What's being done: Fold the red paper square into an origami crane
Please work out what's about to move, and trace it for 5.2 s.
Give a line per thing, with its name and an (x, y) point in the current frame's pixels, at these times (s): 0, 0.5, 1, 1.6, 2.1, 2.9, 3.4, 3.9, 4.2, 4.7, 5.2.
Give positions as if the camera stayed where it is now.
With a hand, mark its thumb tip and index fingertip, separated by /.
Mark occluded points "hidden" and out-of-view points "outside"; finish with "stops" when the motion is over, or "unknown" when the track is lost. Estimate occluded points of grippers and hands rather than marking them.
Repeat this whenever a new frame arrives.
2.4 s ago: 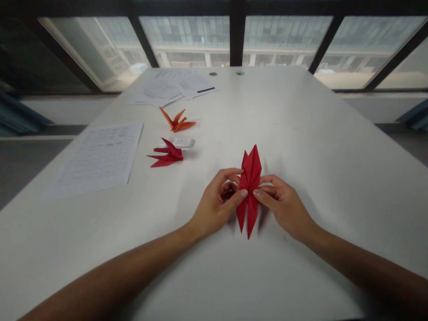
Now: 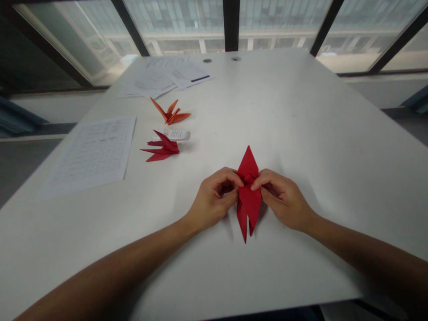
red folded origami paper: (248, 191) (248, 195) (245, 188) (248, 185) (247, 184) (247, 184) (244, 180) (248, 183) stops
left hand: (244, 190)/(242, 189) (245, 182)/(241, 179) (241, 177)/(236, 170) (244, 186)/(238, 166) (250, 198)/(239, 159) (246, 186)/(239, 162) (242, 181)/(233, 165) (247, 184)/(242, 182) stops
right hand: (256, 188)/(253, 191) (254, 182)/(253, 175) (253, 185)/(252, 168) (254, 182)/(254, 165) (254, 182)/(253, 164) (253, 183)/(255, 164) (250, 185)/(253, 182) (244, 193)/(250, 182) (249, 189)/(250, 180) stops

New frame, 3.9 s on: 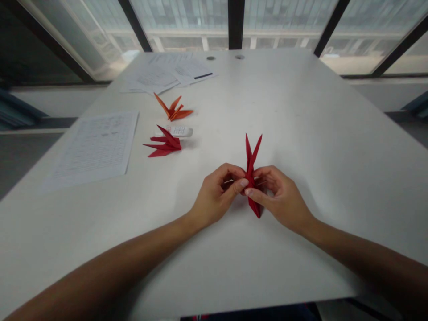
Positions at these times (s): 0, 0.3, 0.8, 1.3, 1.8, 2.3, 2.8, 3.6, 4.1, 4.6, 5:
left hand: (249, 182)/(244, 180) (250, 181)/(245, 180) (248, 178)/(243, 179) (249, 181)/(244, 181) (249, 183)/(241, 181) (248, 182)/(243, 180) (247, 180)/(236, 165) (243, 184)/(249, 169) (247, 187)/(249, 172) (245, 181)/(243, 169) (247, 180)/(242, 165)
right hand: (246, 190)/(252, 179) (252, 187)/(252, 177) (254, 184)/(254, 177) (253, 185)/(253, 178) (253, 187)/(252, 181) (255, 187)/(256, 180) (254, 183)/(253, 182) (256, 188)/(251, 174) (259, 192)/(253, 176) (254, 181)/(258, 167) (253, 182)/(251, 182)

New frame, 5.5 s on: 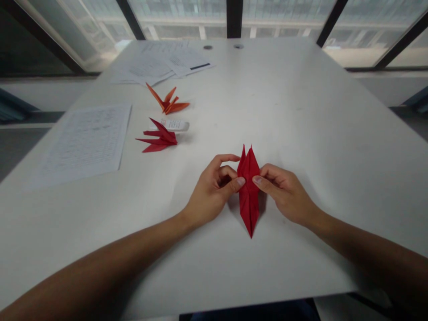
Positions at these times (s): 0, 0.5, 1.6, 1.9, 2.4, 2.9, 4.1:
red folded origami paper: (249, 189) (249, 200) (246, 196) (246, 198) (241, 198) (241, 195) (249, 213)
left hand: (248, 180)/(239, 161) (247, 173)/(237, 179) (235, 194)/(242, 194) (233, 204)/(242, 198) (231, 185)/(235, 155) (233, 189)/(232, 150) (242, 214)/(241, 216)
right hand: (253, 178)/(257, 187) (249, 184)/(252, 192) (256, 195)/(245, 198) (254, 201)/(242, 198) (250, 203)/(239, 196) (251, 202)/(239, 194) (256, 208)/(249, 203)

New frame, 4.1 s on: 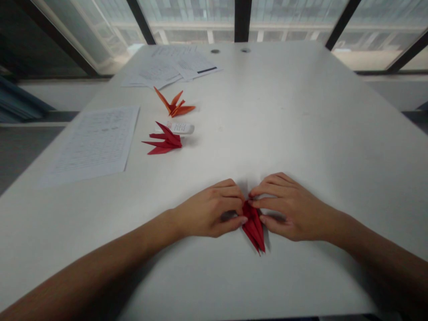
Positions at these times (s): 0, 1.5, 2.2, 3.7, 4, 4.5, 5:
red folded origami paper: (253, 221) (248, 210) (255, 193) (253, 181) (258, 187) (254, 188) (253, 184)
left hand: (246, 222)/(245, 224) (252, 206)/(251, 194) (256, 196)/(249, 188) (252, 192)/(248, 190) (259, 208)/(253, 196) (257, 205)/(255, 195) (251, 191)/(246, 188)
right hand: (260, 216)/(252, 210) (258, 195)/(261, 196) (258, 191)/(253, 184) (261, 184)/(257, 183) (259, 188)/(265, 188) (257, 190)/(266, 189) (260, 192)/(264, 186)

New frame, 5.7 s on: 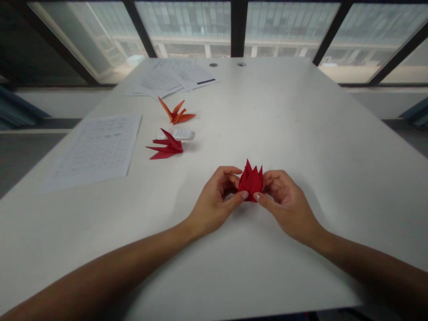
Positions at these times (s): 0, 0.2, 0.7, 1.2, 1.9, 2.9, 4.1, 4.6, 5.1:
red folded origami paper: (251, 184) (252, 185) (250, 185) (253, 189) (251, 188) (252, 193) (254, 195) (253, 193) (249, 185)
left hand: (250, 194)/(241, 177) (252, 196)/(243, 190) (248, 191)/(242, 185) (250, 195)/(247, 188) (248, 194)/(245, 187) (248, 200)/(245, 194) (247, 201)/(245, 197) (247, 201)/(244, 195) (241, 192)/(242, 185)
right hand: (255, 192)/(261, 183) (257, 192)/(257, 189) (264, 186)/(262, 186) (265, 189)/(262, 172) (272, 181)/(271, 182) (264, 189)/(260, 183) (265, 189)/(259, 183) (266, 187)/(262, 187) (269, 176)/(262, 174)

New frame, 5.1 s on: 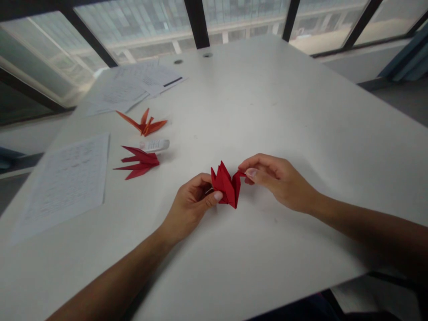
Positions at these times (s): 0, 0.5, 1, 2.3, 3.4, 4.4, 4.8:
red folded origami paper: (227, 186) (225, 189) (230, 189) (229, 194) (231, 180) (231, 194) (234, 193)
left hand: (222, 195)/(221, 187) (227, 199)/(226, 188) (220, 194)/(222, 183) (208, 181)/(207, 182) (211, 187)/(207, 189) (223, 200)/(228, 200) (225, 197)/(227, 197)
right hand: (244, 173)/(239, 172) (238, 190)/(231, 186) (243, 191)/(241, 191) (241, 197)/(238, 193) (246, 174)/(248, 180) (239, 196)/(232, 192) (241, 192)/(236, 190)

